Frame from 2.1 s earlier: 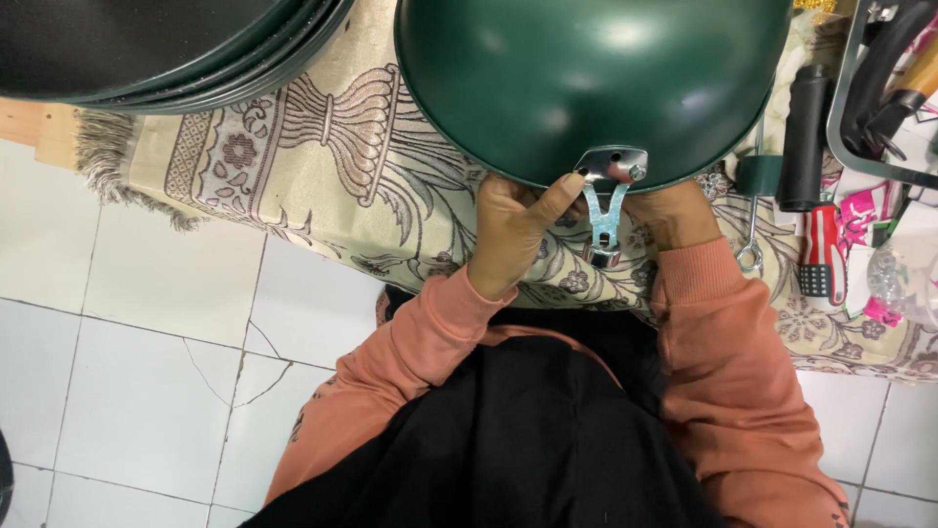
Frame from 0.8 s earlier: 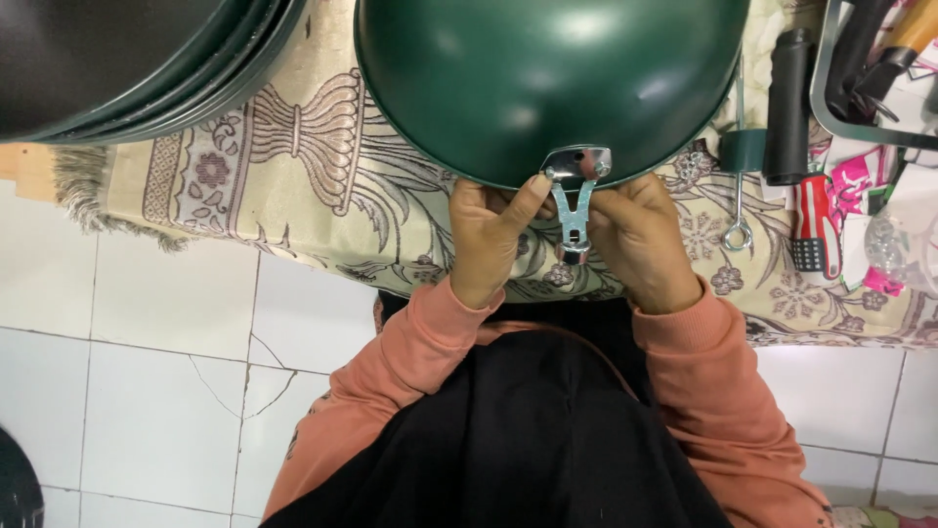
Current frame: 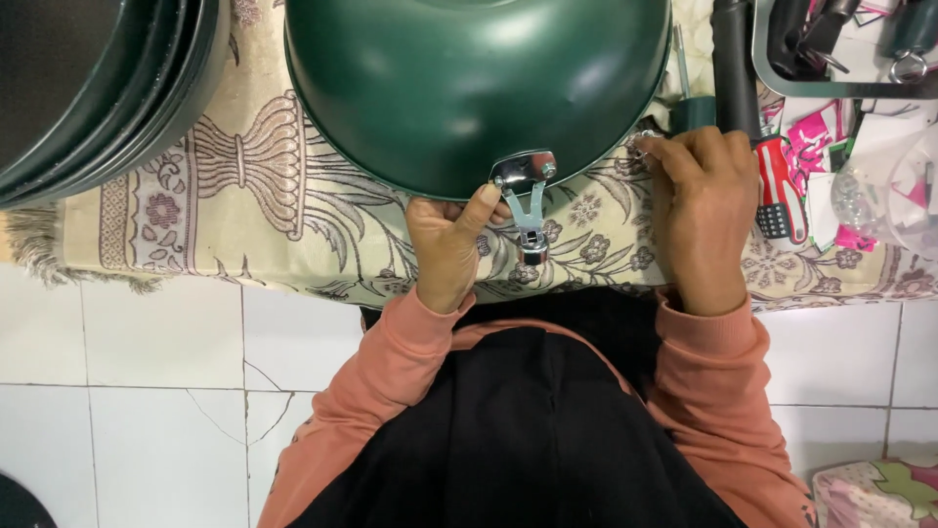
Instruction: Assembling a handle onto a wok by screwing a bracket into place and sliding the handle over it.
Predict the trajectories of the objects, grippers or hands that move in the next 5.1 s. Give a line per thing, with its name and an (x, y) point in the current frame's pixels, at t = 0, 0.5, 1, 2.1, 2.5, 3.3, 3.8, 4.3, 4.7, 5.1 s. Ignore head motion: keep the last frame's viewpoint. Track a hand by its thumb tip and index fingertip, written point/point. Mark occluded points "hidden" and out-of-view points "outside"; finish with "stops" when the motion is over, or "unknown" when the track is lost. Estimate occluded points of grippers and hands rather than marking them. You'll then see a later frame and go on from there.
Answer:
green wok with black interior: (478, 70) (477, 75) (468, 72) (470, 74) (465, 74) (459, 65) (465, 79) (464, 72) (464, 50) (468, 41)
metal handle bracket: (526, 199) (526, 200) (514, 212) (517, 223) (516, 227) (514, 228) (517, 233) (516, 226) (520, 230) (525, 230)
left hand: (494, 190)/(474, 156) (495, 189)/(496, 192) (488, 190)/(488, 190) (486, 192)/(487, 181) (479, 190)/(491, 197) (460, 186)/(482, 198) (466, 182)/(485, 193) (467, 186)/(478, 183) (469, 182)/(467, 154) (473, 182)/(476, 159)
right hand: (655, 151)/(644, 146) (636, 149)/(647, 153) (493, 179)/(498, 183) (477, 184)/(483, 180) (484, 180)/(490, 179) (468, 187)/(490, 188) (471, 177)/(485, 172) (487, 174)/(481, 185) (478, 189)/(482, 182) (485, 185)/(485, 184)

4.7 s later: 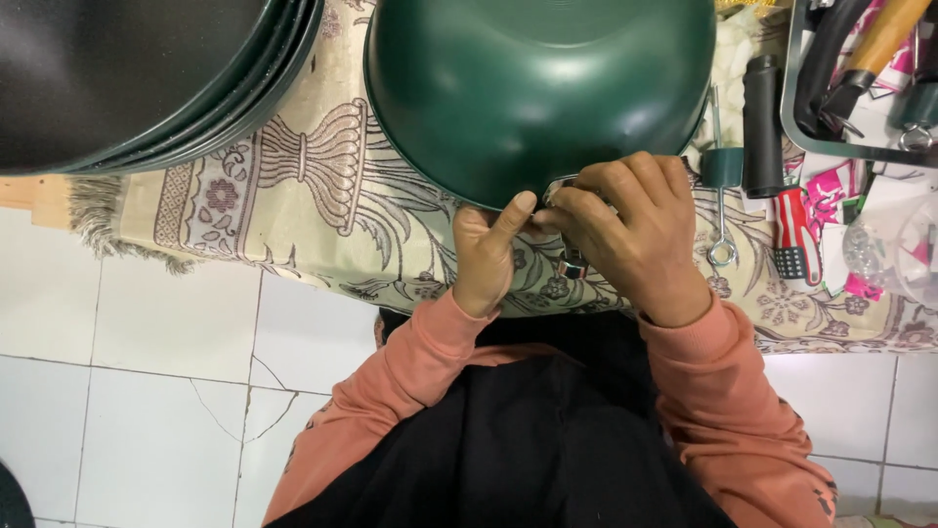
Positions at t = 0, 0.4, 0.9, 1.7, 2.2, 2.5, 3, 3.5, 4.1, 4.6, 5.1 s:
green wok with black interior: (539, 81) (541, 74) (540, 74) (539, 78) (541, 83) (542, 79) (553, 57) (548, 50) (540, 58) stops
metal handle bracket: (569, 246) (571, 247) (566, 244) (563, 240) (564, 246) (565, 217) (565, 184) (568, 173) (570, 189) stops
left hand: (527, 198)/(527, 173) (528, 199)/(531, 178) (524, 202)/(526, 180) (522, 201)/(521, 175) (525, 202)/(527, 179) (518, 194)/(527, 178) (503, 157)/(503, 210) (497, 148)/(523, 154) (501, 169)/(523, 169) (505, 169)/(529, 171) (511, 174)/(533, 174)
right hand: (544, 202)/(550, 196) (553, 199)/(554, 198) (559, 197)/(558, 199) (566, 186)/(552, 197) (549, 200)/(563, 199) (697, 170)/(698, 157) (679, 178)/(705, 164) (641, 187)/(648, 179) (567, 169)/(575, 130) (558, 153)/(566, 109) (558, 152)/(563, 106)

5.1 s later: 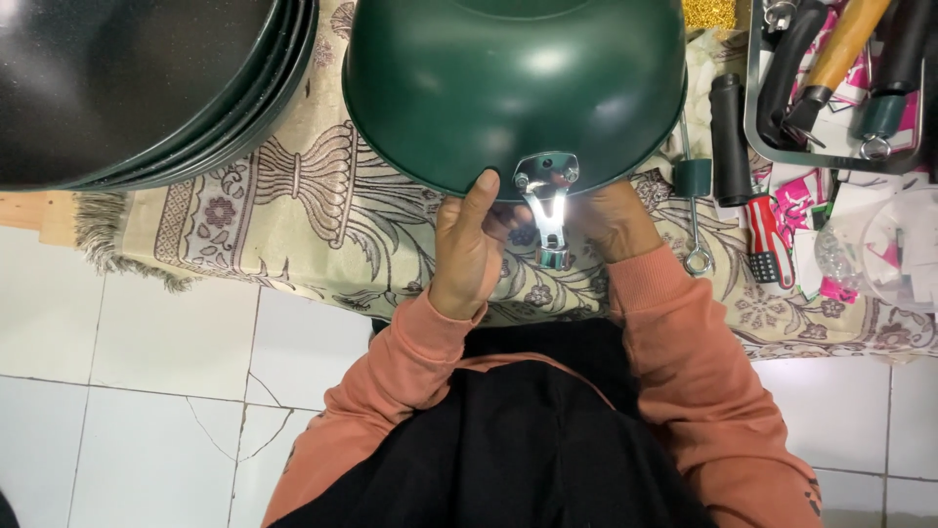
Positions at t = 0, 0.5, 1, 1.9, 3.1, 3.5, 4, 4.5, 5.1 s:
green wok with black interior: (514, 81) (515, 80) (518, 78) (522, 76) (526, 58) (509, 64) (499, 65) (505, 66) (511, 43)
metal handle bracket: (548, 201) (549, 199) (552, 197) (559, 195) (567, 171) (545, 211) (539, 221) (542, 217) (550, 214)
left hand: (488, 185)/(509, 184) (488, 181)/(511, 184) (491, 181)/(511, 179) (500, 179)/(522, 184) (499, 152)/(527, 161) (486, 183)/(510, 166) (484, 164)/(505, 190) (490, 177)/(510, 200) (495, 176)/(517, 187)
right hand: (528, 163)/(531, 120) (530, 163)/(534, 116) (532, 155)/(534, 103) (559, 199)/(565, 155) (648, 231)/(635, 221) (647, 226)/(635, 217) (543, 178)/(536, 174) (554, 168)/(541, 160) (546, 158)/(546, 154)

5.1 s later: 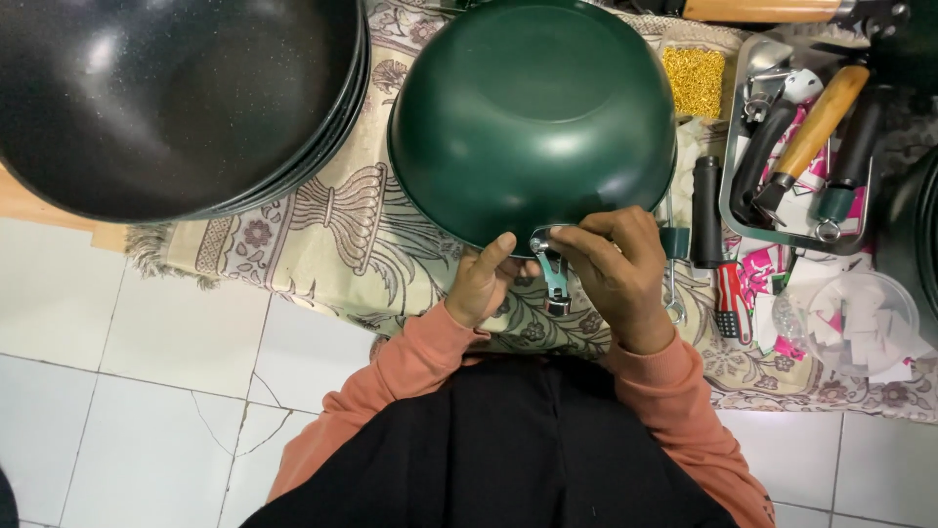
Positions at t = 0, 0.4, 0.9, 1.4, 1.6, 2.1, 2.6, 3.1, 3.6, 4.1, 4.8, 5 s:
green wok with black interior: (532, 128) (526, 102) (525, 92) (528, 104) (528, 103) (522, 107) (522, 112) (523, 114) (517, 102) (517, 88) stops
metal handle bracket: (553, 268) (554, 241) (558, 229) (561, 235) (559, 230) (549, 234) (546, 240) (546, 241) (542, 232) (541, 220) stops
left hand: (509, 232)/(527, 242) (507, 199)/(528, 206) (507, 186)/(528, 196) (509, 195)/(532, 204) (506, 196)/(526, 208) (498, 197)/(517, 205) (497, 202)/(519, 210) (500, 203)/(519, 209) (492, 195)/(512, 204) (490, 179)/(507, 188) stops
right hand: (555, 231)/(555, 230) (557, 191)/(559, 188) (554, 181)/(565, 151) (552, 187)/(567, 180) (561, 190)/(577, 181) (545, 188)/(554, 179) (543, 188)/(550, 184) (546, 192)/(553, 184) (552, 192)/(560, 174) (548, 170)/(541, 152) (549, 182)/(558, 157) (565, 190)/(577, 167)

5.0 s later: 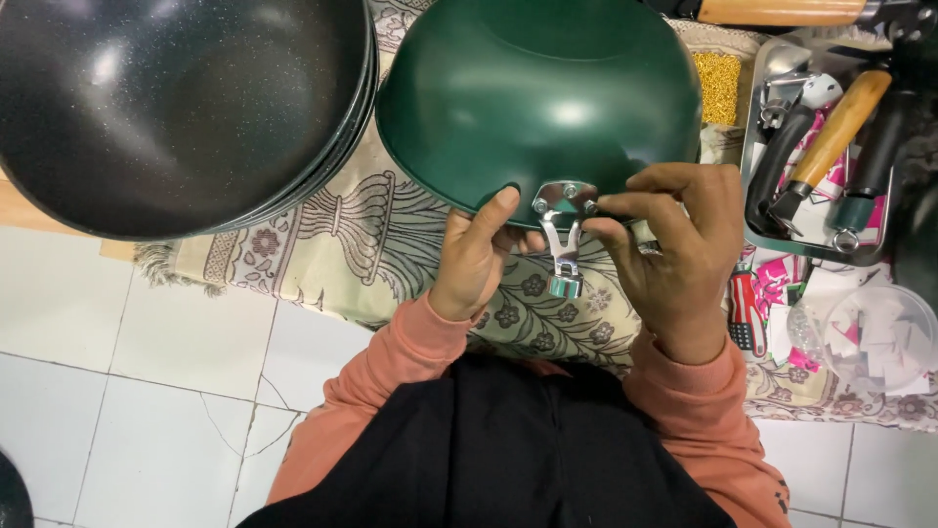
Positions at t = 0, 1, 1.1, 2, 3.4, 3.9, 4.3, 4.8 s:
green wok with black interior: (538, 106) (541, 122) (541, 123) (600, 135) (562, 256) (563, 253) (599, 238) (616, 207)
metal handle bracket: (563, 233) (564, 244) (567, 245) (570, 229) (383, 257) (388, 241) (431, 227) (431, 195)
flag-pattern screwdriver: (746, 309) (746, 309) (746, 309) (746, 309) (746, 309) (752, 297) (808, 330) (695, 252)
left hand: (509, 192)/(529, 206) (517, 211)/(535, 218) (518, 213)/(536, 219) (502, 216)/(527, 258) (362, 353)/(410, 416) (406, 294)/(376, 252) (464, 287)/(417, 237) (445, 236)/(448, 193)
right hand: (586, 213)/(598, 188) (569, 194)/(569, 194) (567, 195)/(572, 195) (748, 202)/(810, 160) (792, 285)/(796, 267) (742, 306)/(766, 283) (809, 352)/(821, 327) (694, 273)/(708, 241)

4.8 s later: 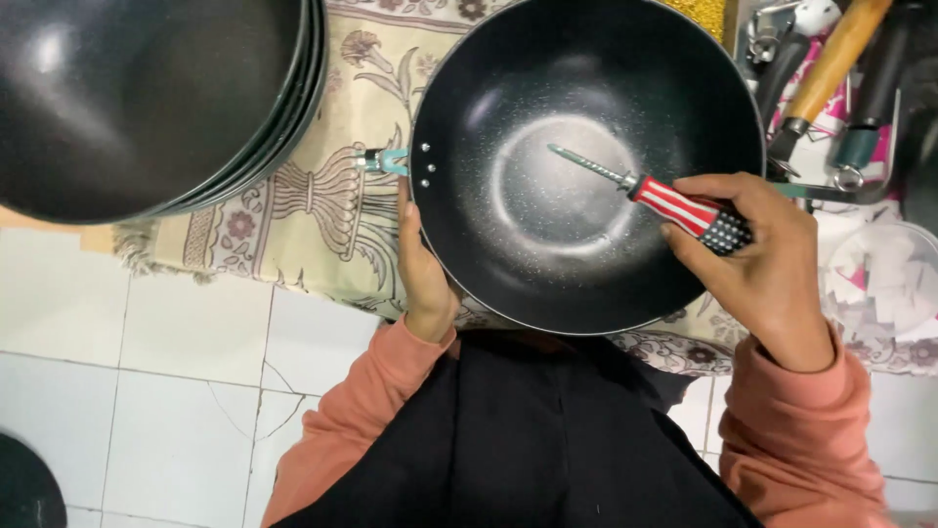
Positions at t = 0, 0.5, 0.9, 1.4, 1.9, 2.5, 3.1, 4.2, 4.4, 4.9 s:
flag-pattern screwdriver: (667, 201) (530, 153) (515, 149) (510, 152) (513, 142) (510, 135) (516, 143) stops
left hand: (409, 206)/(412, 161) (402, 178)/(401, 140) (422, 170)/(414, 135) (421, 160)/(408, 136) (420, 165)/(407, 139) (418, 162)/(404, 139) (417, 173)/(403, 141) (417, 163)/(397, 139) stops
right hand: (669, 225)/(681, 188) (546, 179)/(544, 140) (530, 175)/(529, 139) (524, 176)/(523, 142) (538, 171)/(557, 123) (551, 158)/(558, 106) (569, 170)/(571, 118) (573, 174)/(578, 113) (571, 178)/(575, 119) (566, 170)/(575, 116)

